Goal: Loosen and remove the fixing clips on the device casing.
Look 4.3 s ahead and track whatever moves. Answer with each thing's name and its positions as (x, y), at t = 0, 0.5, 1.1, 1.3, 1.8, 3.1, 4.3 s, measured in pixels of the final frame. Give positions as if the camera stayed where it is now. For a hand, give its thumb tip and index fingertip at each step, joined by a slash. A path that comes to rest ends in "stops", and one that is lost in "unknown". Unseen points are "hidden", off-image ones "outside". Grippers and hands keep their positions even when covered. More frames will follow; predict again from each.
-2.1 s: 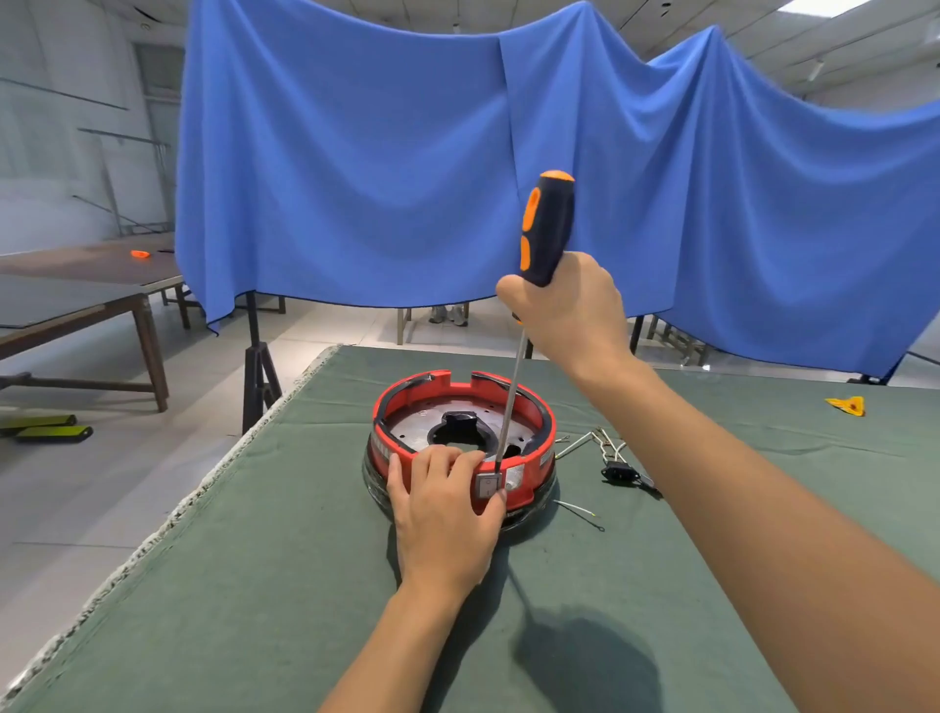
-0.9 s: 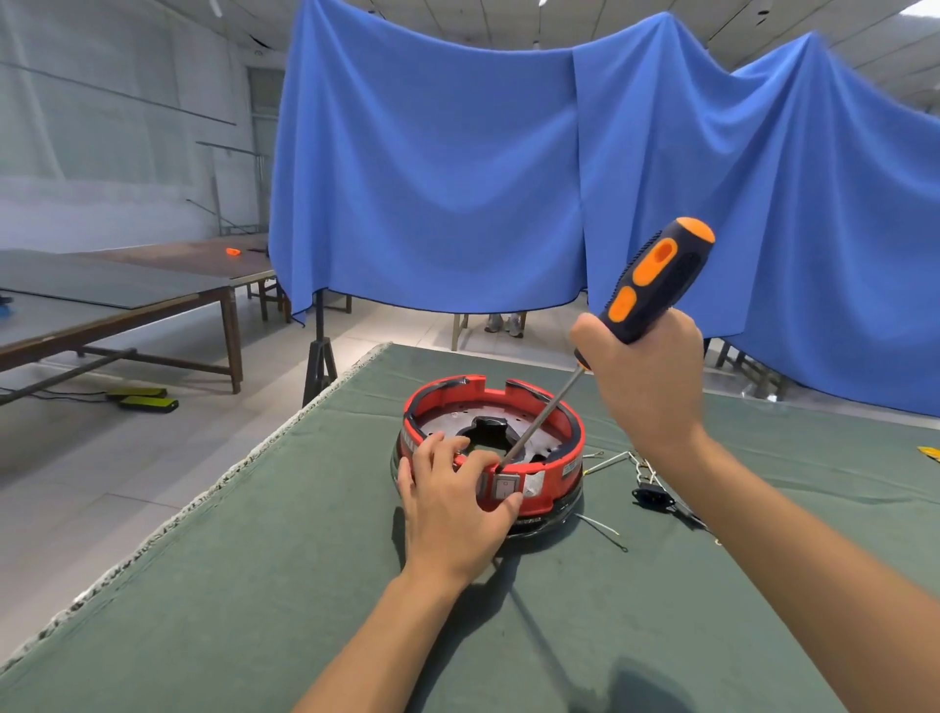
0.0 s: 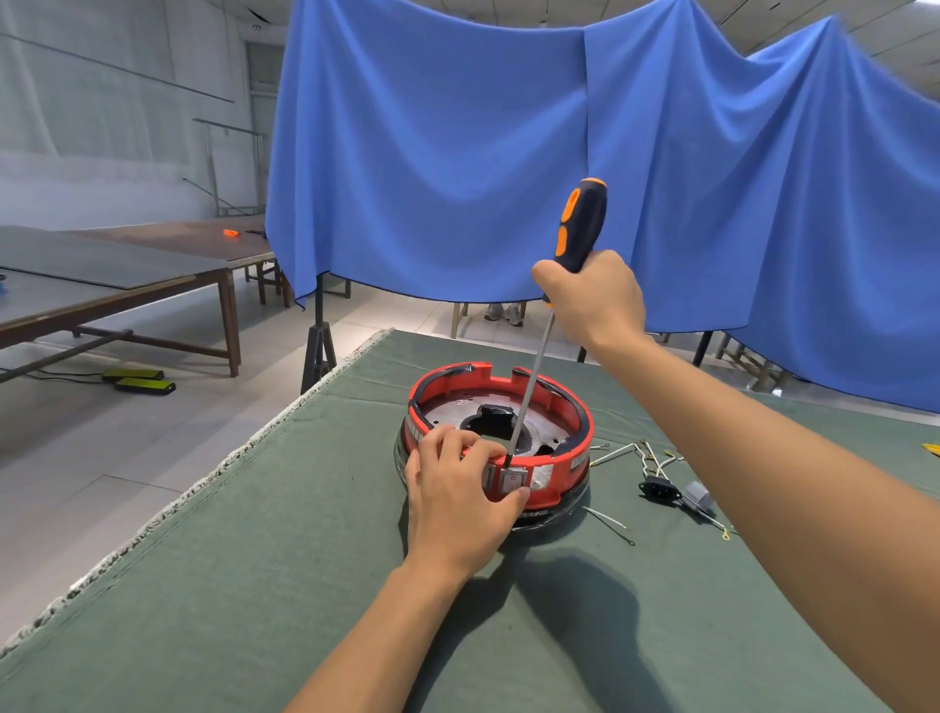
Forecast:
black and orange screwdriver: (568, 259) (582, 268) (721, 442) (722, 464) (724, 482) (667, 456) (657, 467)
left hand: (527, 482)/(503, 448) (528, 483)/(503, 449) (515, 464)/(509, 453) (510, 461)/(509, 454) (490, 451)/(502, 451) (492, 449)/(507, 456) (481, 438)/(475, 458)
right hand: (546, 270)/(558, 291) (557, 281)/(567, 301) (727, 416)/(716, 434) (732, 442)/(723, 463) (731, 458)/(725, 480) (666, 435)/(665, 455) (662, 445)/(661, 461)

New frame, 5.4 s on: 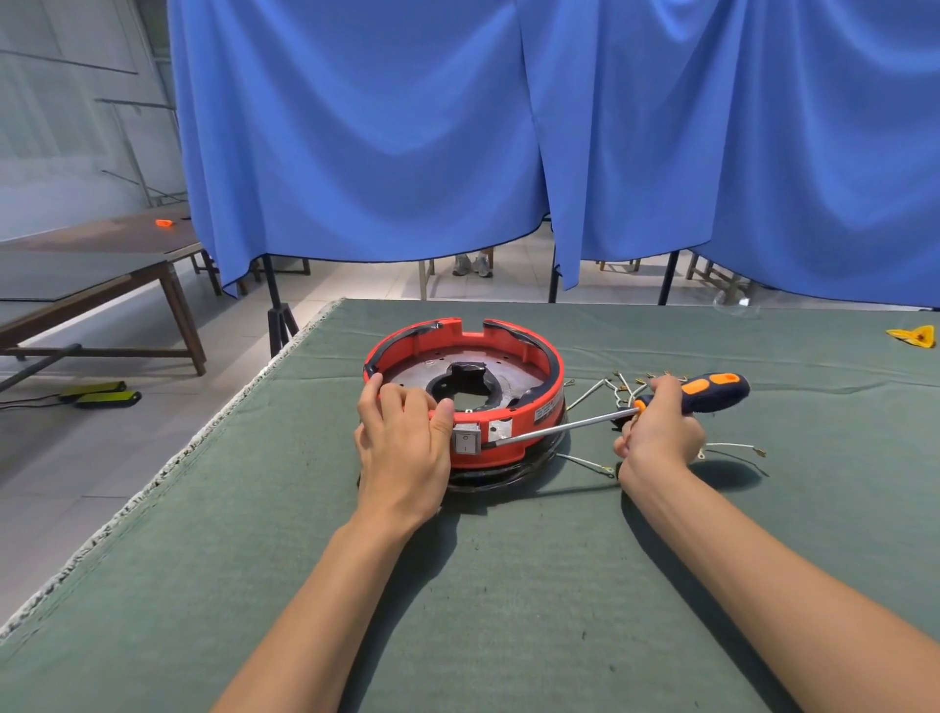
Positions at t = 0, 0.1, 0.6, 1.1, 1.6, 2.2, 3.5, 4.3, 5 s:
black and orange screwdriver: (643, 406) (636, 398) (647, 402) (656, 417) (629, 382) (677, 415) (631, 394) (638, 297) (502, 201)
left hand: (441, 398)/(437, 420) (441, 399)/(437, 419) (439, 397)/(439, 418) (446, 399)/(437, 421) (444, 398)/(440, 421) (437, 394)/(440, 415) (438, 397)/(443, 417) (438, 402)/(446, 403) (442, 403)/(445, 402)
right hand: (648, 384)/(643, 403) (636, 377)/(636, 396) (648, 376)/(645, 400) (666, 389)/(655, 408) (634, 355)/(627, 374) (687, 388)/(680, 410) (630, 374)/(631, 394) (647, 255)/(637, 287) (471, 199)/(512, 233)

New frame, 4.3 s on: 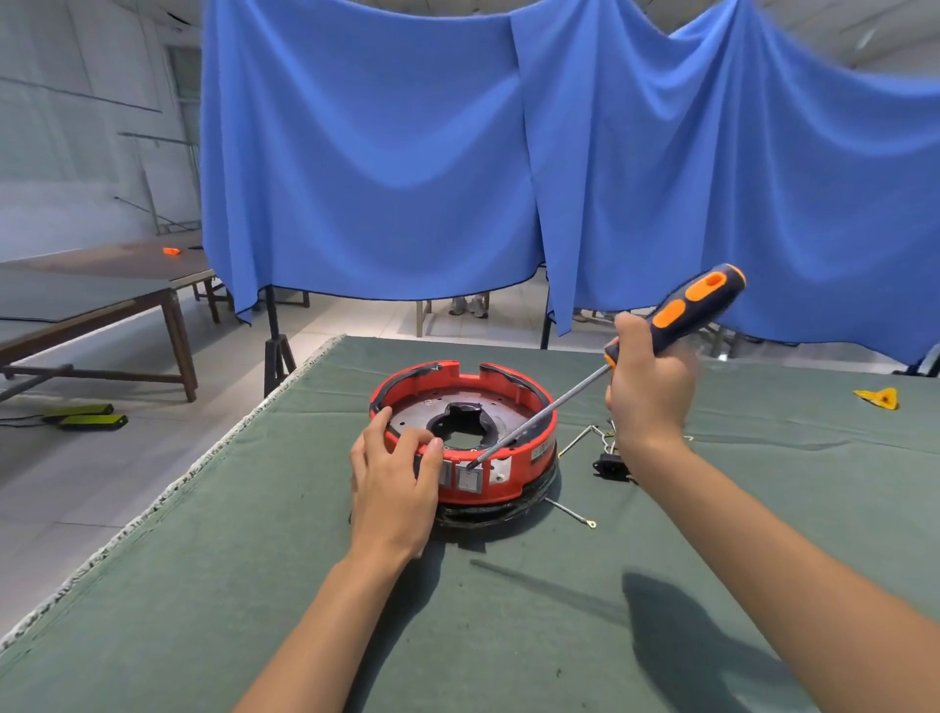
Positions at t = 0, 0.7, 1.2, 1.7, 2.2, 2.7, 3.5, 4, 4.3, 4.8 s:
black and orange screwdriver: (615, 353) (498, 268) (438, 257) (483, 267) (480, 285) (403, 305) (399, 319) (368, 315) (368, 315) (611, 335)
right hand: (624, 317)/(615, 344) (471, 264)/(505, 296) (420, 266)/(450, 277) (464, 278)/(473, 297) (445, 283)/(482, 313) (384, 311)/(419, 320) (382, 327)/(418, 331) (356, 333)/(388, 332) (355, 330)/(388, 333) (607, 296)/(608, 338)

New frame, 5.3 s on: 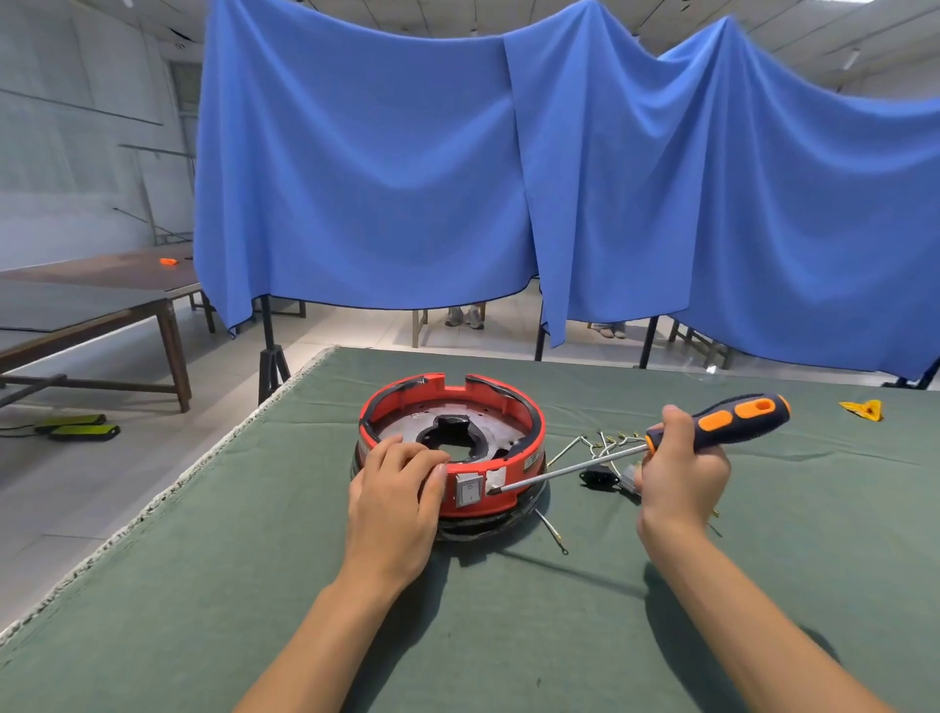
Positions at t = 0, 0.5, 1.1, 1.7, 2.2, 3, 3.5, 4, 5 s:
black and orange screwdriver: (655, 440) (656, 463) (615, 477) (634, 452) (632, 482) (678, 479) (614, 461) (568, 472) (688, 411)
gray square clip: (468, 490) (468, 490) (468, 490) (468, 490) (473, 492) (491, 494) (514, 495) (516, 485) (653, 491)
left hand: (437, 462)/(447, 454) (438, 461)/(448, 451) (440, 459)/(454, 455) (441, 460)/(455, 456) (482, 522)/(490, 466) (524, 512)/(502, 463) (545, 508)/(519, 467) (535, 495)/(513, 444) (470, 511)/(460, 465)
right hand: (666, 408)/(649, 432) (666, 436)/(654, 458) (619, 454)/(613, 471) (643, 424)/(634, 441) (636, 457)/(631, 472) (667, 454)/(668, 460) (566, 448)/(571, 455) (515, 484)/(537, 494) (640, 408)/(652, 433)

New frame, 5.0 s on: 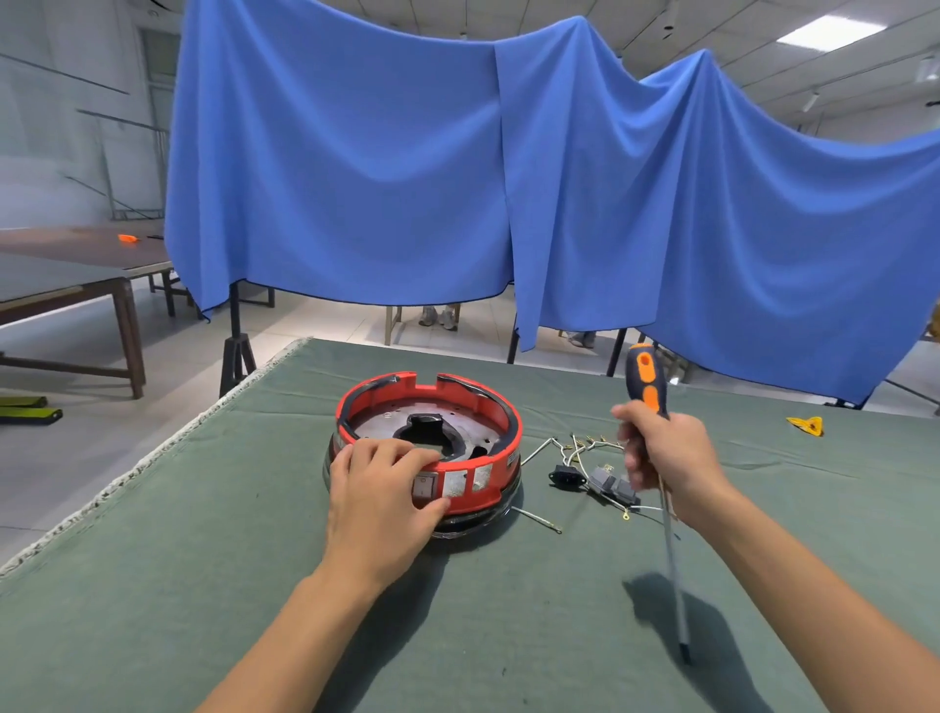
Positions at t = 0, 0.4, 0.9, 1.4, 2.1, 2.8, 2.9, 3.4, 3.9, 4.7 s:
black and orange screwdriver: (654, 416) (605, 418) (531, 349) (511, 353) (471, 267) (493, 269) (487, 277) (488, 283) (495, 290) (464, 262)
left hand: (442, 505)/(435, 460) (420, 493)/(421, 446) (436, 487)/(424, 443) (439, 481)/(425, 442) (450, 496)/(425, 447) (452, 501)/(416, 435) stops
right hand: (610, 412)/(620, 436) (592, 379)/(584, 413) (532, 314)/(546, 341) (512, 317)/(525, 346) (449, 265)/(471, 292) (467, 269)/(498, 295) (463, 276)/(488, 305) (463, 279)/(484, 308) (473, 284)/(492, 317) (441, 260)/(459, 284)

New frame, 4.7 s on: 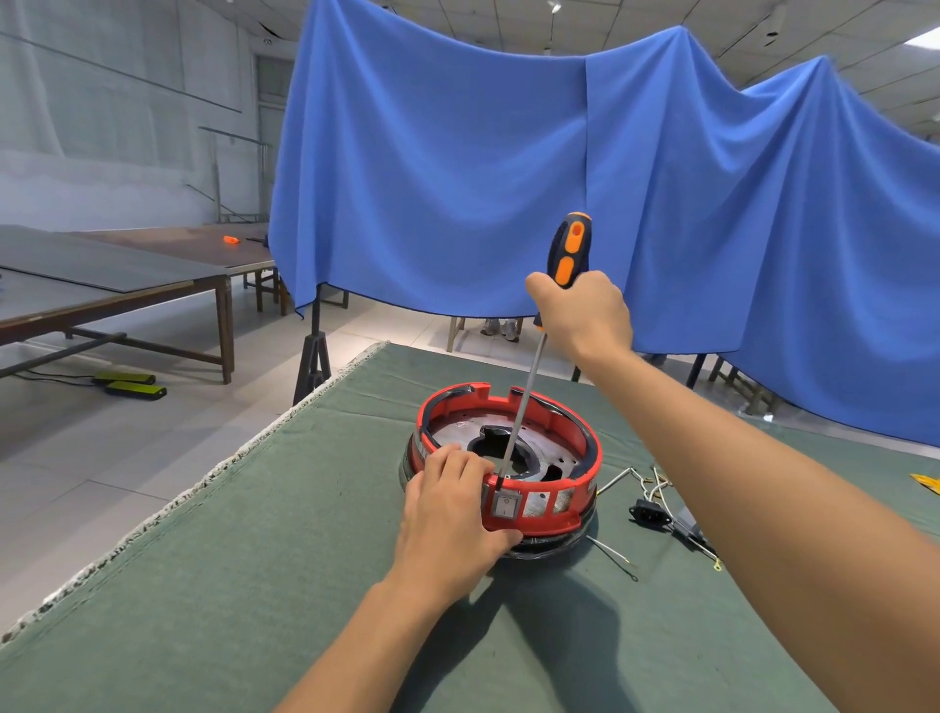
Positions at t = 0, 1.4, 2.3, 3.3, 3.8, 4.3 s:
black and orange screwdriver: (562, 281) (730, 525) (697, 527) (693, 525) (658, 485) (711, 523)
left hand: (526, 525)/(495, 459) (527, 523)/(501, 465) (526, 530)/(503, 468) (531, 528)/(507, 467) stops
right hand: (538, 278)/(555, 303) (747, 498)/(735, 521) (716, 505)/(695, 517) (712, 504)/(695, 519) (663, 462)/(655, 483) (728, 499)/(711, 519)

